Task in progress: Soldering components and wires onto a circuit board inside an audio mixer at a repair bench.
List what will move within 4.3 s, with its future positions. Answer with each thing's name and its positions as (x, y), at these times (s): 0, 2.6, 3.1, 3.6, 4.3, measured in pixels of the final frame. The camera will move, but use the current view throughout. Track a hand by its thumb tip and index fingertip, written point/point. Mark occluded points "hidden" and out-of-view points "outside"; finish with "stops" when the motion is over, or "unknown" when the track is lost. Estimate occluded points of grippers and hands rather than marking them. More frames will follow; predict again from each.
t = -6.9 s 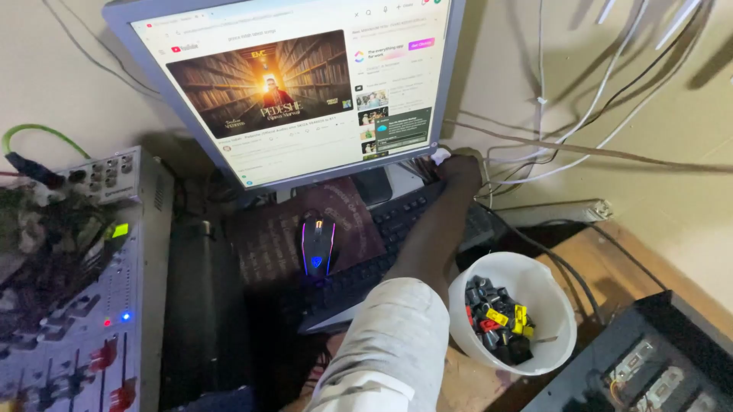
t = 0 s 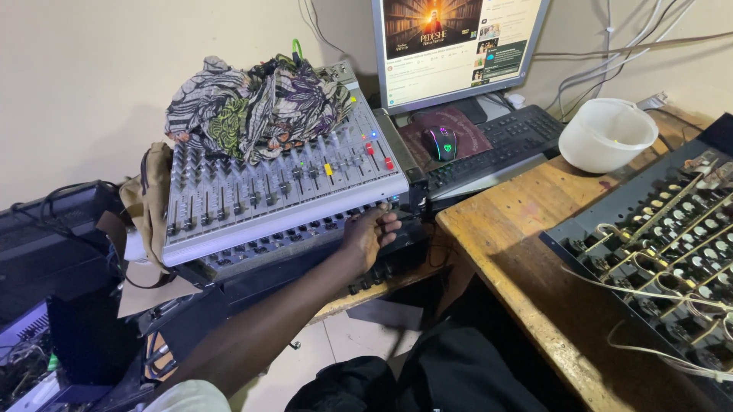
opened audio mixer with exposed circuit boards: (670, 269) (670, 269) (710, 294) (729, 297) outside
left hand: (384, 206)/(388, 208) (587, 169)/(592, 172) outside/(729, 166) outside outside

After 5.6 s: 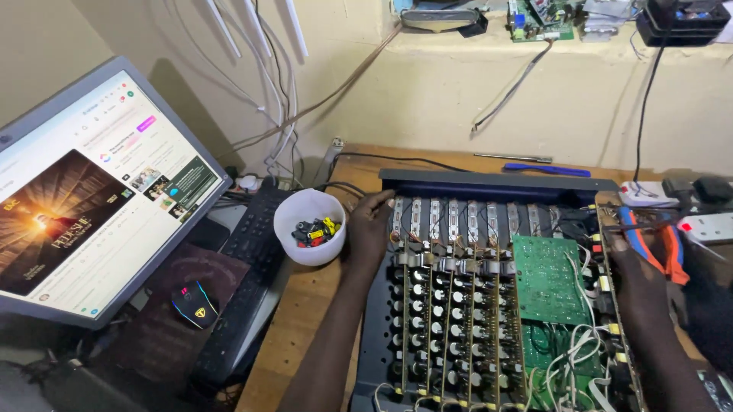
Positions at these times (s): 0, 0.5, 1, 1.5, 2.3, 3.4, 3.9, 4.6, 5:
opened audio mixer with exposed circuit boards: (493, 303) (494, 304) (494, 303) (493, 304) (493, 305) (482, 316) (507, 326) stops
left hand: (389, 203)/(393, 192) (403, 197)/(394, 200) (384, 190)/(388, 188) (398, 194)/(391, 203) (395, 186)/(386, 204) (407, 203)/(389, 205) (502, 246)/(479, 233) outside outside
right hand: (616, 244)/(597, 252) (617, 245)/(594, 257) (615, 244)/(596, 257) (616, 242)/(595, 255) (617, 241)/(592, 258) (669, 302)/(660, 301) outside outside outside

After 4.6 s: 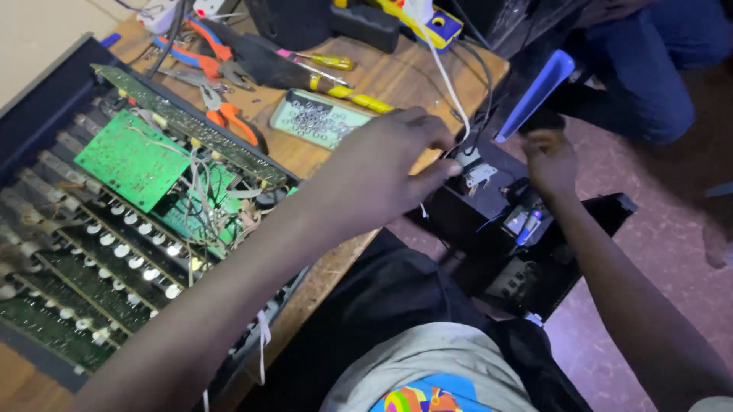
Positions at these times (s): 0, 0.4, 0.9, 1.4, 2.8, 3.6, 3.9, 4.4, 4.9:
blue and grey soldering iron: (528, 230) (528, 230) (528, 230) (526, 248) (538, 231) (398, 131) (370, 135) (422, 138) (413, 130)
black soldering iron stand: (527, 217) (527, 217) (506, 229) (518, 225) (431, 203) (291, 141) (268, 135) (322, 141) (314, 116)
pale green phone case holding nuts and washers: (321, 121) (321, 121) (321, 121) (321, 121) (321, 121) (332, 131) (323, 138) (322, 151) (320, 145)
left hand: (455, 167)/(447, 153) (454, 172)/(444, 163) (460, 177)/(450, 165) (461, 179)/(454, 169) (391, 158)/(387, 154) (289, 169)/(314, 149) (281, 167)/(299, 166) (274, 169)/(288, 172) (278, 168)/(290, 162)
right hand: (529, 139)/(530, 141) (517, 178)/(565, 184) (509, 184)/(548, 185) (525, 189)/(560, 188) (485, 150)/(505, 62) (357, 93)/(353, 8) (338, 106)/(333, 40) (336, 121)/(345, 57) (312, 111)/(308, 42)

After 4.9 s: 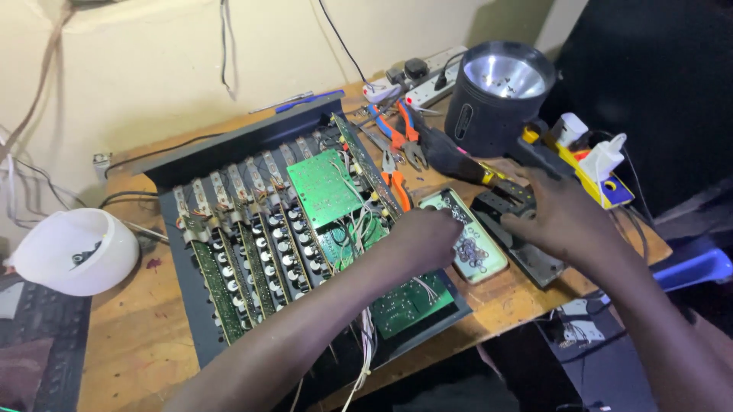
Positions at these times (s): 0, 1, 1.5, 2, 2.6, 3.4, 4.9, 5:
blue and grey soldering iron: (595, 281) (556, 255) (556, 255) (556, 255) (556, 255) (556, 255) (642, 248) (628, 239)
thin piece of solder wire: hidden hidden hidden hidden (422, 172) (378, 222) hidden hidden
left hand: (439, 245)/(446, 243) (487, 204)/(477, 203) (490, 206)/(487, 202) (502, 176)/(502, 141) (421, 172)/(420, 145) (352, 213)/(361, 205) (348, 231)/(348, 242) (335, 230)/(335, 247)

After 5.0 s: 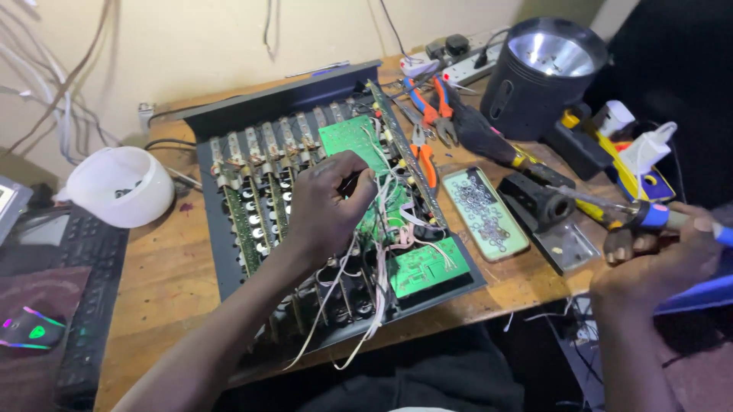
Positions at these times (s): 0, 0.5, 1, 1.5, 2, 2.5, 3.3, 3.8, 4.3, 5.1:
blue and grey soldering iron: (670, 219) (480, 152) (375, 133) (271, 106) (261, 114) (257, 117) stops
thin piece of solder wire: hidden hidden hidden (152, 167) (173, 154) stops
left hand: (370, 171)/(367, 190) (224, 158)/(228, 148) (186, 171)/(184, 180) (159, 163)/(149, 161) (178, 149)/(166, 148) (184, 152)/(171, 149) (182, 151)/(168, 149) (182, 152)/(167, 149) (183, 153)/(170, 149) (185, 152)/(173, 148)
right hand: (699, 221)/(661, 218) (478, 150)/(480, 144) (361, 141)/(358, 121) (247, 109)/(251, 94) (243, 113)/(239, 101) (242, 123)/(238, 111) stops

